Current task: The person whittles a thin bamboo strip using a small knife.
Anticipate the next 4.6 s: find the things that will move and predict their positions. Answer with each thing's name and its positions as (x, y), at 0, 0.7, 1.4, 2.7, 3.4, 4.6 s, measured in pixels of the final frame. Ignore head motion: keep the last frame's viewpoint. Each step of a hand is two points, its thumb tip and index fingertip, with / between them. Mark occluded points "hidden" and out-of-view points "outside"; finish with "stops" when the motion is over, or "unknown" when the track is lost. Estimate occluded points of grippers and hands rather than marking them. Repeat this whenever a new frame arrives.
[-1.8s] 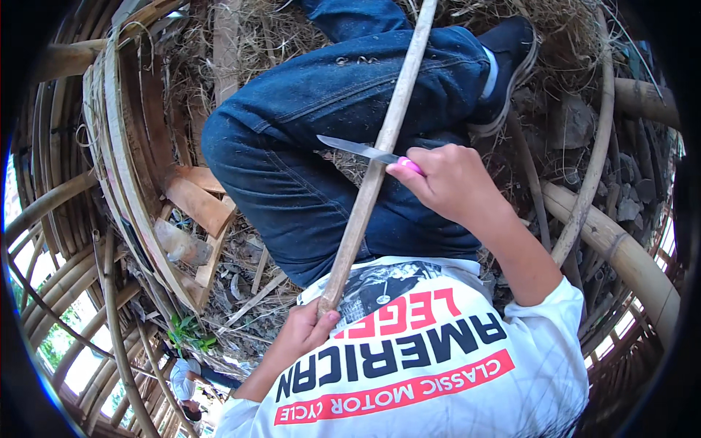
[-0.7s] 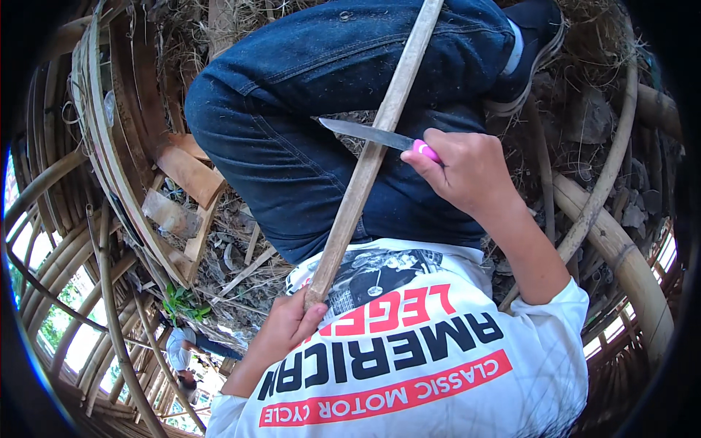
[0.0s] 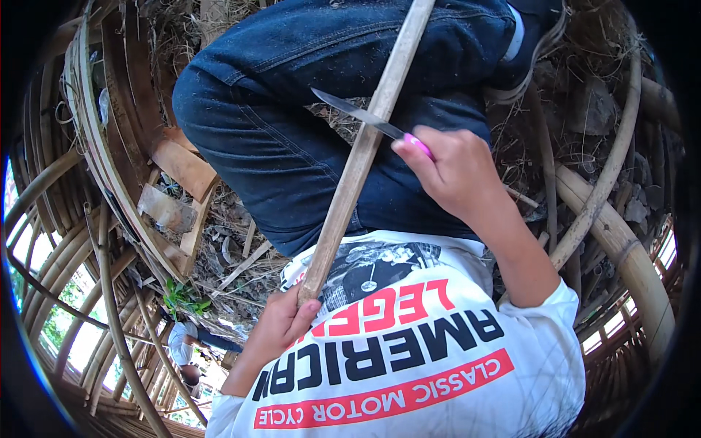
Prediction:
small knife with pink handle: (378, 124) (390, 126) (383, 116) (424, 76) (374, 104) (339, 209)
long thin bamboo strip: (367, 143) (366, 148) (369, 151) (358, 131) (370, 97) (377, 118)
left hand: (318, 297)/(316, 294) (318, 298)/(315, 292) (321, 298)/(316, 296) (311, 289)/(305, 271) (320, 277)/(295, 271) (340, 258)/(329, 250)
right hand: (394, 145)/(421, 156) (400, 148)/(431, 147) (391, 139)/(427, 138) (425, 112)/(439, 117) (384, 128)/(396, 138) (353, 213)/(368, 204)

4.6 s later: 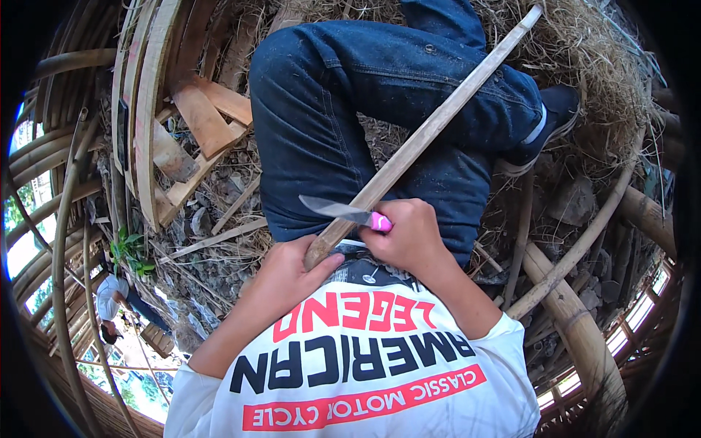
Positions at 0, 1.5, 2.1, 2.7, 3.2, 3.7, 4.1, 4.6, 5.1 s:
small knife with pink handle: (350, 214) (352, 218) (467, 138) (405, 149) (391, 143) (404, 120) (409, 99) (447, 122) (424, 168)
long thin bamboo strip: (412, 150) (403, 161) (399, 120) (397, 129) (390, 139) (386, 128) (387, 116) (426, 127) (427, 124)
left hand: (340, 257)/(326, 248) (353, 244)/(353, 236) (289, 251)/(286, 248) (304, 246)/(281, 246) (297, 233)/(287, 238) (300, 221)/(295, 223) (312, 204)/(302, 210) (329, 228)/(319, 220) (303, 244)/(293, 235)
right hand: (363, 221)/(376, 218) (373, 214)/(385, 221) (450, 170)/(456, 160) (404, 170)/(413, 180) (410, 157)/(416, 169) (416, 136)/(418, 154) (419, 122)/(422, 139) (444, 135)/(454, 156) (438, 190)/(438, 201)

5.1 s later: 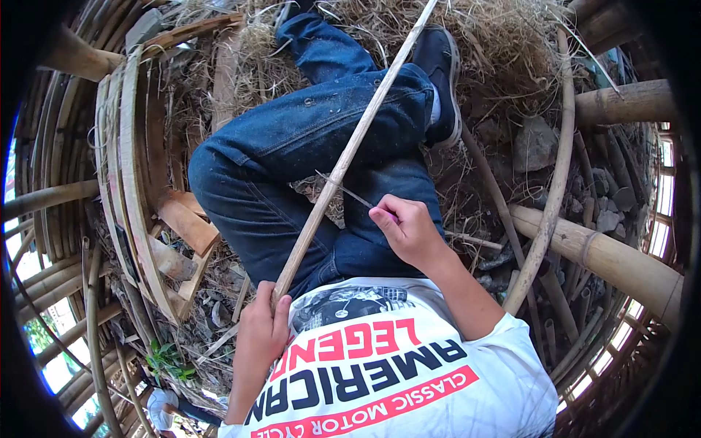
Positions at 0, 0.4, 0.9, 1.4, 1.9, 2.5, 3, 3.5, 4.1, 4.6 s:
small knife with pink handle: (354, 196) (361, 191) (384, 170) (394, 155) (390, 155) (401, 152) (409, 136) (400, 121) (391, 116) (398, 127)
long thin bamboo strip: (345, 160) (248, 149) (344, 145) (359, 130) (347, 182) (386, 138) (393, 112) (395, 109) (400, 115) (399, 131)
left hand: (286, 295)/(277, 291) (243, 285)/(241, 289) (299, 290)/(291, 290) (309, 272)/(298, 278) (318, 268)/(306, 270) (316, 269)/(304, 268) (301, 264)/(289, 264) (297, 248)/(283, 248) (297, 247)/(278, 247) (290, 246)/(273, 239)
right hand: (369, 208)/(382, 216) (385, 210)/(385, 219) (401, 195)/(395, 200) (411, 183)/(409, 182) (405, 184)/(405, 186) (423, 186)/(422, 186) (427, 162)/(425, 172) (413, 134)/(423, 151) (404, 133)/(425, 151) (409, 138)/(429, 156)

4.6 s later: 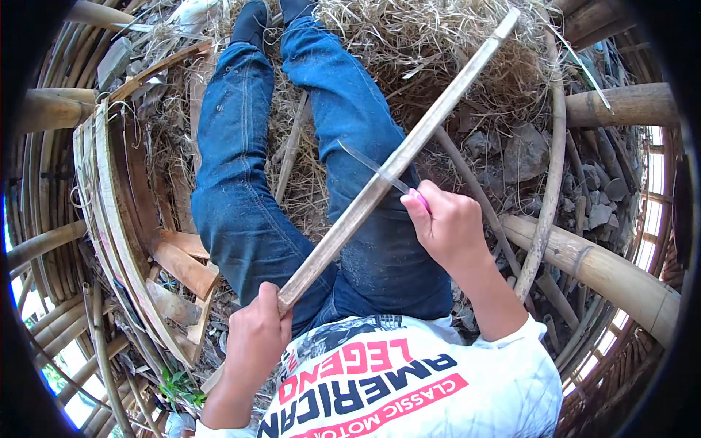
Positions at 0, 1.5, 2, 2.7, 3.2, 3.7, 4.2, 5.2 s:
small knife with pink handle: (388, 177) (362, 180) (366, 187) (369, 186) (373, 189) (383, 192) (367, 182) (377, 184)
long thin bamboo strip: (389, 172) (373, 168) (378, 176) (374, 176) (379, 181) (382, 181) (374, 180) (376, 184)
left hand: (291, 300)/(275, 296) (344, 224)/(360, 252) (367, 238)/(361, 242) (373, 250)/(353, 246) (370, 249)/(352, 249) stops
right hand: (401, 192)/(421, 203) (386, 199)/(400, 209) (390, 206)/(410, 209) (382, 206)/(407, 208) (384, 209)/(410, 211) (394, 213)/(421, 213) (380, 205)/(412, 205) (385, 205)/(414, 207)

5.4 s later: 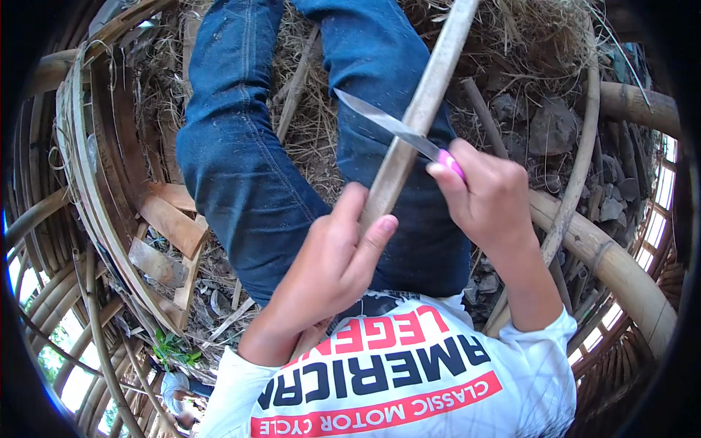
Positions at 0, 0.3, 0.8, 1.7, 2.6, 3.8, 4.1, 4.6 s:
small knife with pink handle: (405, 134) (396, 129) (410, 133) (380, 122) (368, 127) (449, 35) (448, 41) (323, 137)
long thin bamboo strip: (411, 131) (412, 123) (413, 120) (396, 93) (384, 80) (277, 85) (284, 65) (331, 69)
left hand: (390, 212)/(366, 214) (390, 212)/(367, 213) (390, 208)/(367, 209) (376, 213)/(352, 209) (357, 204)/(343, 206) (308, 203)/(297, 213) (291, 200)/(281, 210) (323, 220)/(305, 217)
right hand: (423, 160)/(455, 169) (416, 156)/(454, 163) (421, 159)/(460, 161) (406, 155)/(453, 148) (394, 144)/(440, 134) (452, 67)/(485, 79) (472, 75)/(486, 94) (355, 158)/(410, 138)

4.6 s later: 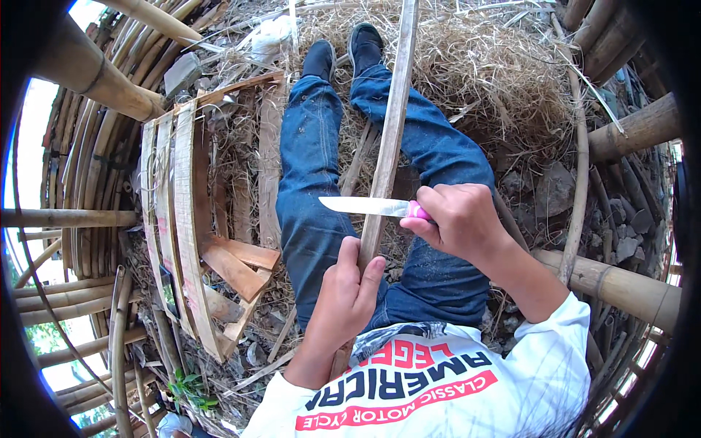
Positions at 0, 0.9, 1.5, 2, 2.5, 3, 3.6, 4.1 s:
small knife with pink handle: (381, 207) (488, 184) (479, 190) (501, 211) (477, 158) (457, 124) (426, 142) (416, 147)
long thin bamboo strip: (386, 170) (435, 142) (439, 135) (406, 147) (455, 152) (463, 125) (434, 126) (419, 134)
left hand: (379, 253)/(367, 255) (409, 276)/(417, 267) (423, 257)/(421, 252) (404, 279)/(400, 270) (440, 289)/(431, 277) (433, 251)/(435, 253) (406, 250)/(410, 260) (397, 250)/(401, 260)
right hand: (398, 218)/(428, 208) (491, 180)/(481, 181) (482, 185)/(473, 190) (509, 238)/(479, 214) (472, 168)/(476, 173) (481, 127)/(487, 141) (439, 149)/(468, 156) (426, 148)/(459, 156)

